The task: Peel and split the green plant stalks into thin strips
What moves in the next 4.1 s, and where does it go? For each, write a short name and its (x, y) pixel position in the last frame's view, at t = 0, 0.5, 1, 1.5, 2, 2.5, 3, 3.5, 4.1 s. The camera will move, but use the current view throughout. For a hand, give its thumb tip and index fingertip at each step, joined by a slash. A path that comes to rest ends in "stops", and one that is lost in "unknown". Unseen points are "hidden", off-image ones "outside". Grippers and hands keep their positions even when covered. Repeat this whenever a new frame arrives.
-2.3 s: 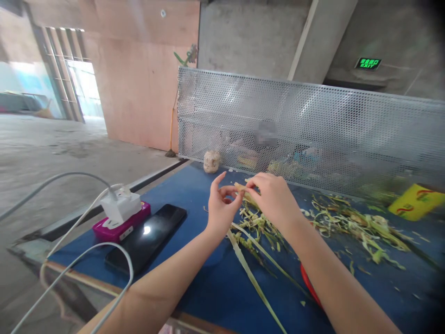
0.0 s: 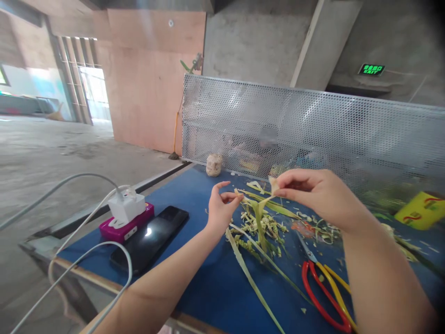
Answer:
green plant stalk: (268, 205) (267, 203) (253, 214) (259, 218) (257, 231) (262, 227) (267, 230) (266, 229) (267, 234)
left hand: (243, 195)/(229, 185) (234, 192)/(220, 188) (233, 192)/(220, 186) (241, 194)/(226, 184) (244, 196)/(230, 184) (247, 200)/(238, 187) (251, 198)/(240, 187) (251, 203)/(240, 187) (254, 204)/(242, 188)

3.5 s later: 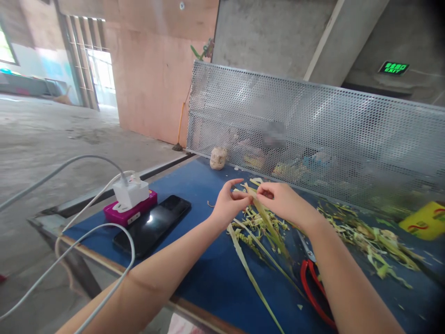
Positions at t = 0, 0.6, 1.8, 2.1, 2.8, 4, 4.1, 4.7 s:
green plant stalk: (268, 225) (269, 230) (267, 228) (266, 223) (276, 205) (266, 208) (268, 207) (270, 237)
yellow-green strip: hidden hidden hidden hidden (293, 185) (387, 223) (396, 227) (263, 229)
left hand: (255, 198)/(244, 182) (258, 200)/(246, 183) (255, 203)/(247, 186) (255, 194)/(244, 180) (246, 192)/(239, 185) (238, 188)/(228, 183) (239, 188)/(229, 182) (256, 196)/(251, 186)
right hand: (258, 197)/(261, 204) (259, 198)/(263, 208) (253, 201)/(258, 211) (259, 194)/(261, 204) (292, 178)/(287, 186) unknown

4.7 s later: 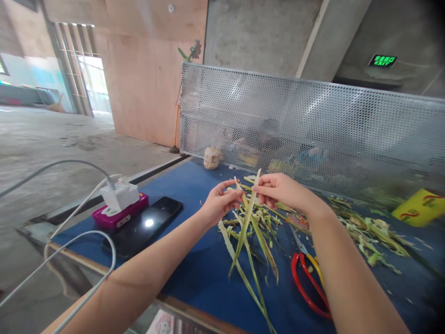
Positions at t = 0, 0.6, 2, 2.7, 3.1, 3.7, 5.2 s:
green plant stalk: (258, 232) (256, 237) (241, 198) (252, 202) (251, 202) (248, 203) (263, 205)
yellow-green strip: (245, 225) (242, 235) (263, 260) stops
left hand: (243, 193)/(239, 183) (245, 194)/(242, 187) (233, 180)/(222, 173) (255, 216)/(248, 191) (254, 215)/(247, 191) (253, 213)/(243, 189) (228, 190)/(218, 177)
right hand: (250, 189)/(257, 197) (245, 197)/(253, 202) (244, 212)/(249, 213) (248, 197)/(252, 201) (247, 198)/(251, 202) (249, 205)/(254, 208) (297, 211)/(307, 214)

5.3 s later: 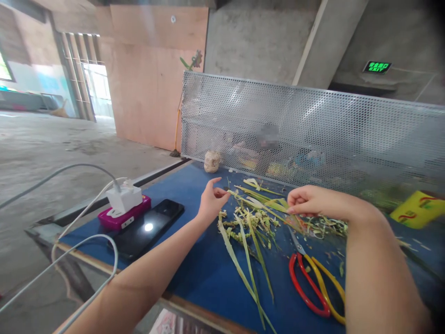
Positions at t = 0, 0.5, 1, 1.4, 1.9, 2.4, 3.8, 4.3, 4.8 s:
green plant stalk: (263, 206) (240, 199) (247, 201) (252, 203) (266, 203) stops
yellow-green strip: (262, 260) (262, 260) (262, 260) (262, 260) (262, 260) (262, 260) (262, 260) (268, 257) (275, 273)
brown-tipped green strip: (282, 206) (251, 244) (253, 261) stops
left hand: (230, 193)/(222, 180) (238, 201)/(230, 179) (236, 206)/(231, 180) (240, 200)/(229, 179) (234, 192)/(228, 178) (233, 193)/(233, 186) (225, 226)/(228, 204) (226, 225)/(232, 206) (228, 213)/(241, 197)
right hand: (287, 212)/(295, 216) (240, 208)/(245, 208) (233, 205)/(232, 212) (244, 194)/(241, 197) (266, 181)/(264, 183) (312, 196)/(303, 198) (248, 213)/(246, 209) (253, 209)/(249, 205) (245, 220)/(243, 216)

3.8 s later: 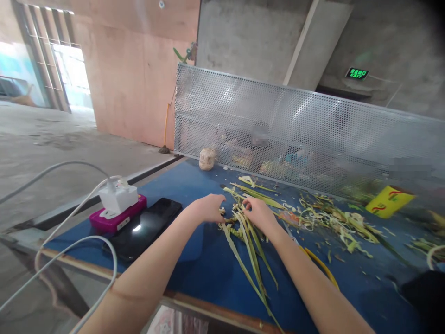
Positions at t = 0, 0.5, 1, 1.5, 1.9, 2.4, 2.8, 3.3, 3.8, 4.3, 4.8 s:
long pale green strip: (245, 271) (245, 271) (245, 271) (245, 271) (245, 271) (245, 271) (245, 271) (246, 276) (242, 276) (242, 279) (240, 279)
narrow green strip: (253, 263) (253, 263) (253, 263) (262, 259) (262, 262) (268, 271) (269, 276) (271, 278) (271, 268) (273, 272) (272, 269)
yellow-green strip: (263, 254) (269, 250) (276, 265) (274, 263) (275, 258) (278, 262) (266, 265) (263, 277) (255, 276) (260, 277) (270, 272)
brown-tipped green strip: (255, 257) (255, 257) (255, 257) (261, 253) (262, 254) (265, 260) (261, 278) (264, 271) (265, 263) (269, 261) (274, 260)
left hand: (225, 223)/(227, 202) (227, 222)/(231, 204) (227, 211)/(239, 195) (227, 214)/(241, 199) (231, 209)/(242, 194) (236, 218)/(248, 198) (236, 233)/(240, 199) (229, 239)/(237, 204) (235, 231)/(240, 204) (235, 227)/(237, 206) (231, 224)/(236, 204)
right hand: (245, 210)/(243, 206) (251, 205)/(247, 202) (244, 216)/(242, 213) (243, 220)/(241, 216) (247, 216)/(241, 212) (242, 214)/(240, 210) (241, 221)/(237, 213) (236, 228)/(231, 216) (234, 225)/(232, 217) (237, 224)/(234, 217) (239, 222)/(236, 215)

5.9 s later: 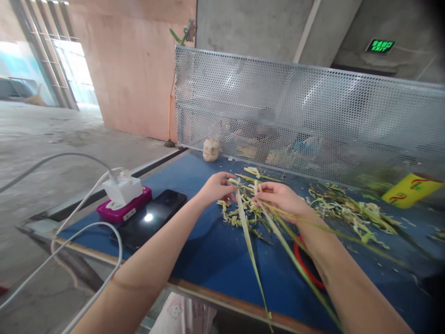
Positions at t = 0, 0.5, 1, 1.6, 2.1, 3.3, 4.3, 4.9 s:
long pale green strip: (251, 252) (247, 252) (248, 256) (249, 259) (250, 262) (261, 264) (267, 262) (271, 257)
narrow green strip: (296, 262) (268, 260) (266, 266) (260, 270) (261, 272) (264, 265) (269, 263) (274, 258)
yellow-green strip: (320, 227) (278, 260) (273, 266) (277, 271) (275, 271) (268, 263) (271, 263) (277, 259)
brown-tipped green strip: (292, 236) (284, 244) (281, 249) (282, 253) (279, 252) (276, 247) (284, 247) (282, 243)
left hand: (240, 188)/(238, 180) (240, 190)/(240, 181) (244, 192)/(244, 184) (253, 196)/(248, 186) (249, 198)/(248, 188) (250, 202)/(248, 193) (252, 200)/(246, 190) (252, 202)/(246, 189)
right hand: (255, 194)/(257, 192) (247, 201)/(250, 199) (245, 205)/(248, 201) (247, 206)/(247, 204) (244, 205)/(248, 206) (250, 199)/(251, 194) stops

